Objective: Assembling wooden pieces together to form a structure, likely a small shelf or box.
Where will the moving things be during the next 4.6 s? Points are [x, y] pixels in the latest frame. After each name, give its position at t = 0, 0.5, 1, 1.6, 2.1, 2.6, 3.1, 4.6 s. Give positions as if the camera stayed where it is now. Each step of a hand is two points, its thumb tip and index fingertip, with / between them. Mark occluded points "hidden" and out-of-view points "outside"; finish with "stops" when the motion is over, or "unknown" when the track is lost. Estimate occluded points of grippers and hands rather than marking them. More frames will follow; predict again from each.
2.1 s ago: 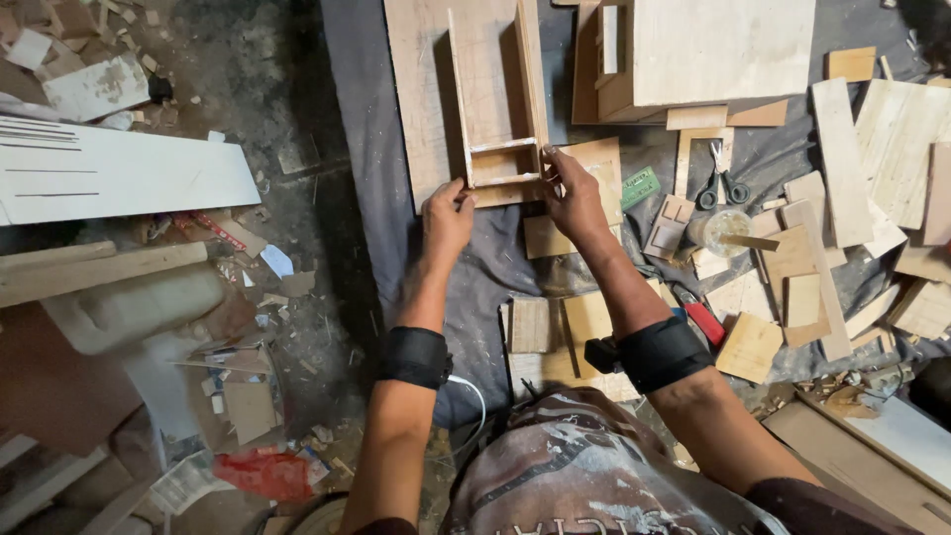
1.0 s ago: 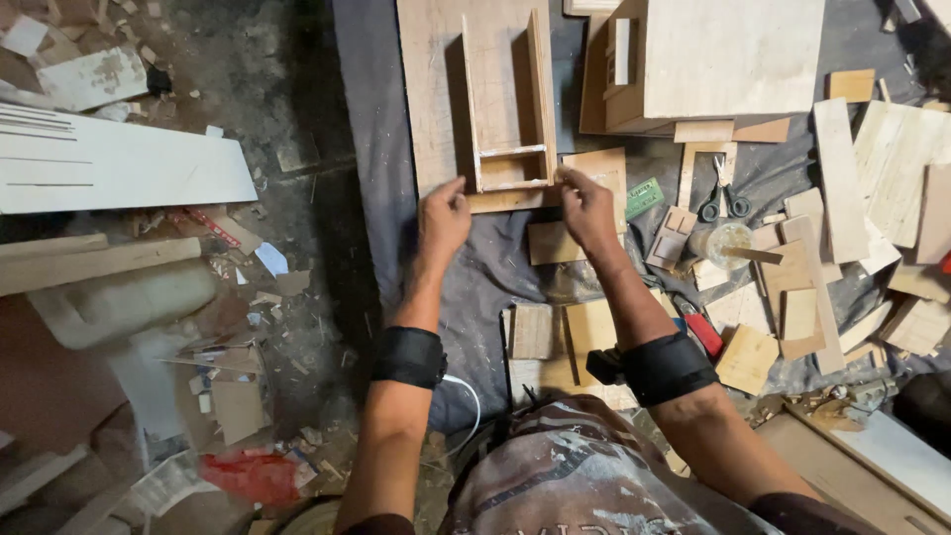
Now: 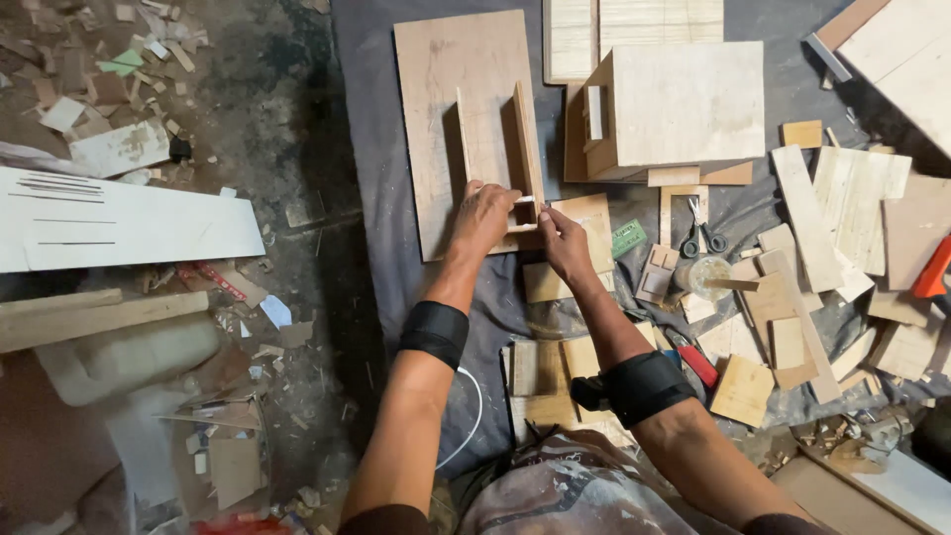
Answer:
left hand: [501, 205]/[512, 204] [458, 214]/[453, 201] [483, 226]/[471, 204] [482, 226]/[471, 207] [476, 227]/[472, 207] [482, 235]/[470, 212] [498, 239]/[468, 205] [542, 245]/[538, 225]
right hand: [543, 215]/[542, 206] [553, 211]/[547, 195] [540, 246]/[540, 196] [545, 220]/[541, 204] [545, 245]/[549, 190] [546, 235]/[536, 178] [549, 231]/[536, 176] [580, 230]/[602, 208]

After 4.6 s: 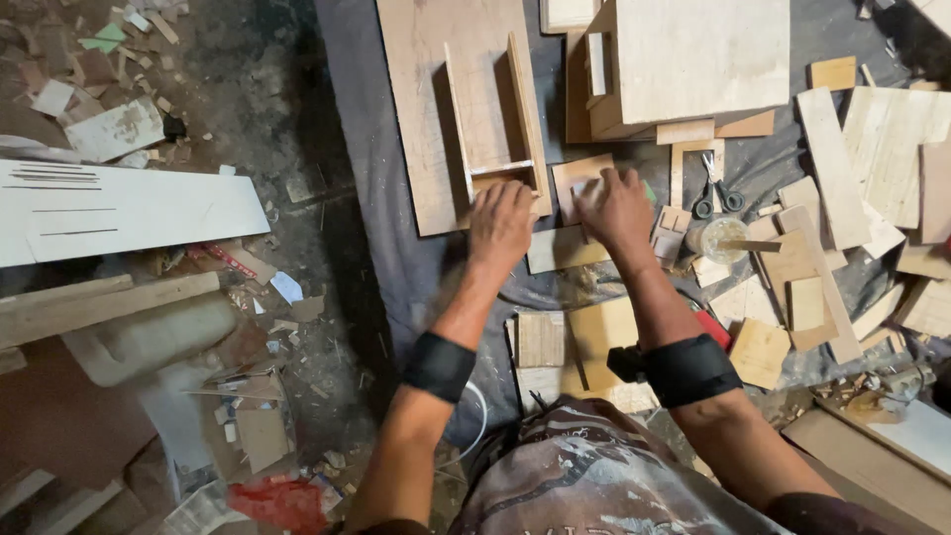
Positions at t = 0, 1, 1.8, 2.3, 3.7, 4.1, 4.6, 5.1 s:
small square pinkish plywood panel: [580, 183] [580, 183] [495, 222] [504, 209] [512, 206] [518, 206] [517, 221] [575, 205]
small yellowish wooden block: [594, 196] [645, 190] stops
left hand: [537, 216]/[531, 195] [502, 267]/[493, 250] [484, 230]/[466, 216] [478, 217]/[472, 219] [493, 219]/[472, 207] [489, 218]/[468, 205] [475, 225]/[468, 208] [483, 221]/[464, 201]
right hand: [578, 198]/[601, 173] [586, 205]/[616, 178] [518, 221]/[507, 215] [537, 217]/[544, 201] [538, 212]/[549, 192] [543, 209]/[546, 195] [543, 232]/[549, 222] [562, 238]/[566, 222]

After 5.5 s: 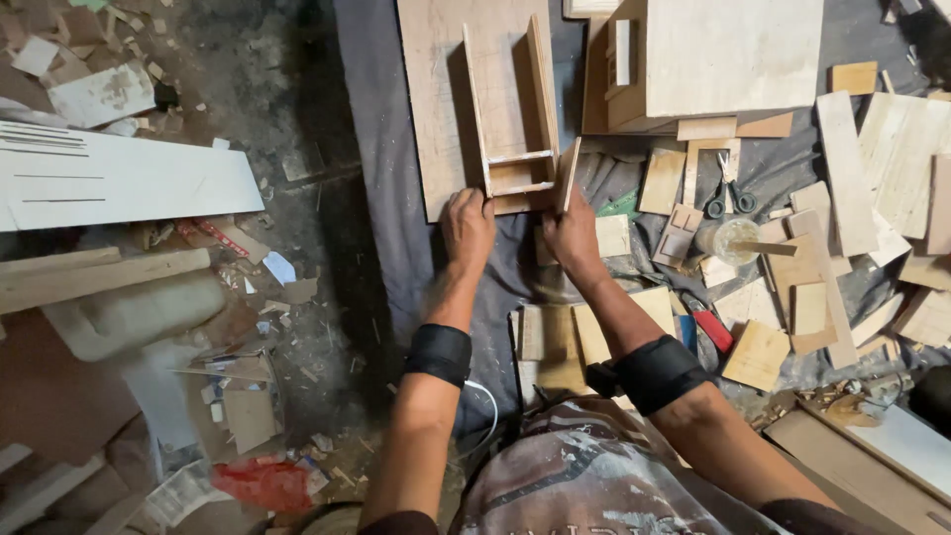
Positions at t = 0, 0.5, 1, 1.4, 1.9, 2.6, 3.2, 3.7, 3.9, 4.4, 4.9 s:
wooden frame with two long sides and crosspieces: [511, 113] [511, 113] [511, 113] [511, 113] [511, 113] [511, 113] [513, 98] [509, 97] [505, 98] [503, 94] [500, 105]
small square pinkish plywood panel: [568, 177] [562, 179] [559, 179] [559, 180] [558, 181] [608, 165] stops
left hand: [491, 202]/[482, 203] [491, 200]/[482, 198] [489, 202]/[481, 197] [486, 200]/[480, 199] [487, 199]/[480, 195] [458, 168]/[451, 157] [487, 123]/[469, 121] [479, 123]/[475, 140] [478, 124]/[475, 141] [477, 123]/[474, 141] [448, 128]/[459, 160]
right hand: [550, 208]/[558, 186] [550, 209]/[551, 188] [551, 210]/[550, 191] [552, 209]/[551, 185] [552, 214]/[549, 185] [600, 198]/[598, 204] [560, 123]/[554, 129] [551, 122]/[543, 144] [549, 124]/[543, 152] [548, 122]/[541, 142] [560, 129]/[552, 131]

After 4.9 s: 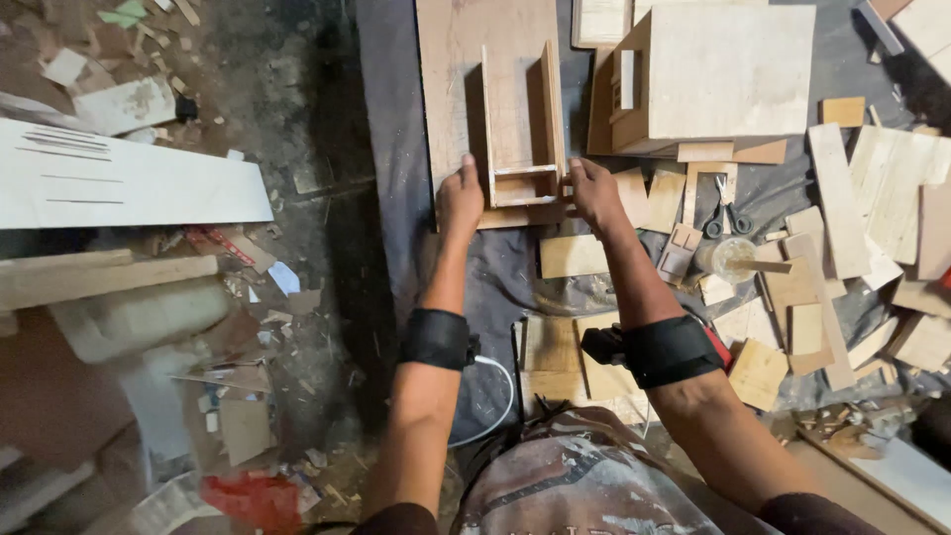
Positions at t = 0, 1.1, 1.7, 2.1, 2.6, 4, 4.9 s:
wooden frame with two long sides and crosspieces: [520, 128] [520, 128] [520, 128] [520, 128] [520, 128] [438, 314] [477, 370]
large plywood base board: [489, 98] [489, 98] [489, 98] [489, 98] [490, 113] [414, 271] [454, 323]
left hand: [467, 155]/[476, 185] [510, 251]/[503, 210] [511, 235]/[531, 197] [518, 231]/[533, 196] [453, 216]/[435, 192] [387, 374]/[375, 341] [408, 400]/[395, 364]
right hand: [573, 159]/[565, 161] [584, 273]/[592, 247] [574, 235]/[579, 206] [569, 220]/[573, 190] [569, 211]/[568, 199] [492, 358]/[498, 348] [523, 401]/[531, 393]

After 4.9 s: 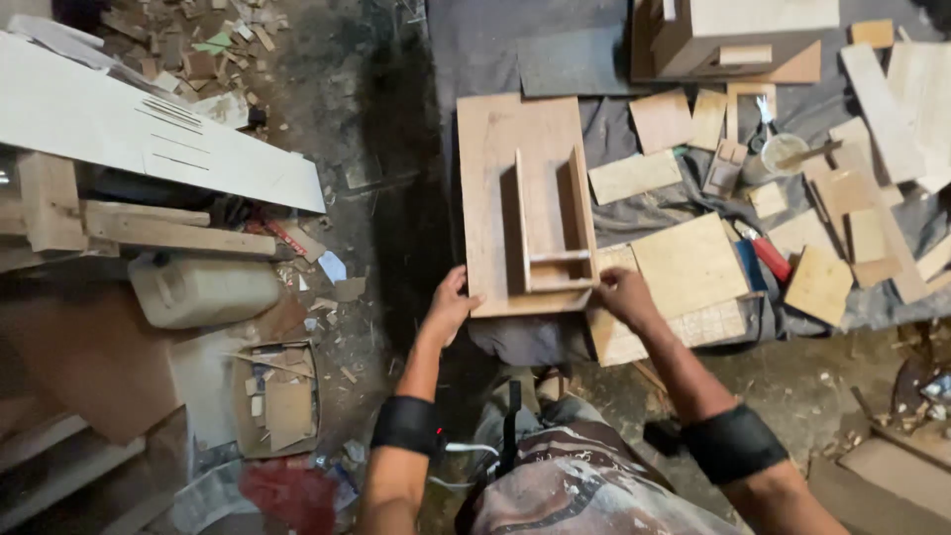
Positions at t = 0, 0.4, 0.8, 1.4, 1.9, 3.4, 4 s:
wooden frame with two long sides and crosspieces: [554, 226] [555, 181] [566, 137] [554, 131] stops
large plywood base board: [525, 205] [525, 166] [533, 129] [518, 131] [514, 123] [523, 122] [525, 125]
thin gray sheet: [574, 62] [574, 62] [574, 62] [574, 62] [552, 4] outside outside
left hand: [482, 296]/[467, 267] [489, 254]/[478, 229] [502, 220]/[491, 194] [484, 212]/[475, 202] [486, 206]/[477, 199] [487, 220]/[471, 198] [502, 226]/[500, 231]
right hand: [595, 285]/[600, 281] [595, 243]/[592, 242] [604, 203]/[606, 202] [614, 87]/[615, 75] [596, 63]/[594, 58] [620, 177]/[618, 145] [611, 182]/[613, 146]

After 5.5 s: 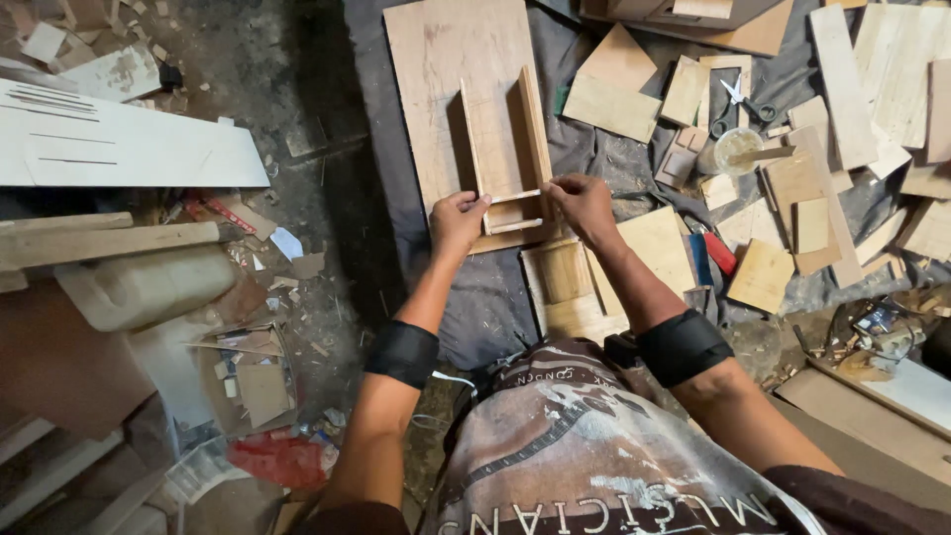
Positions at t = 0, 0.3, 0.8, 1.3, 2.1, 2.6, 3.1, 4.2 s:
left hand: [487, 197]/[474, 195] [489, 201]/[478, 198] [485, 197]/[477, 196] [489, 219]/[475, 207] [485, 219]/[476, 210] [484, 232]/[476, 231] [508, 229]/[514, 214] [547, 224]/[544, 218]
right hand: [546, 186]/[551, 186] [547, 187]/[551, 189] [548, 185]/[548, 189] [548, 211]/[549, 209] [551, 213]/[552, 211] [554, 222]/[556, 221] stops

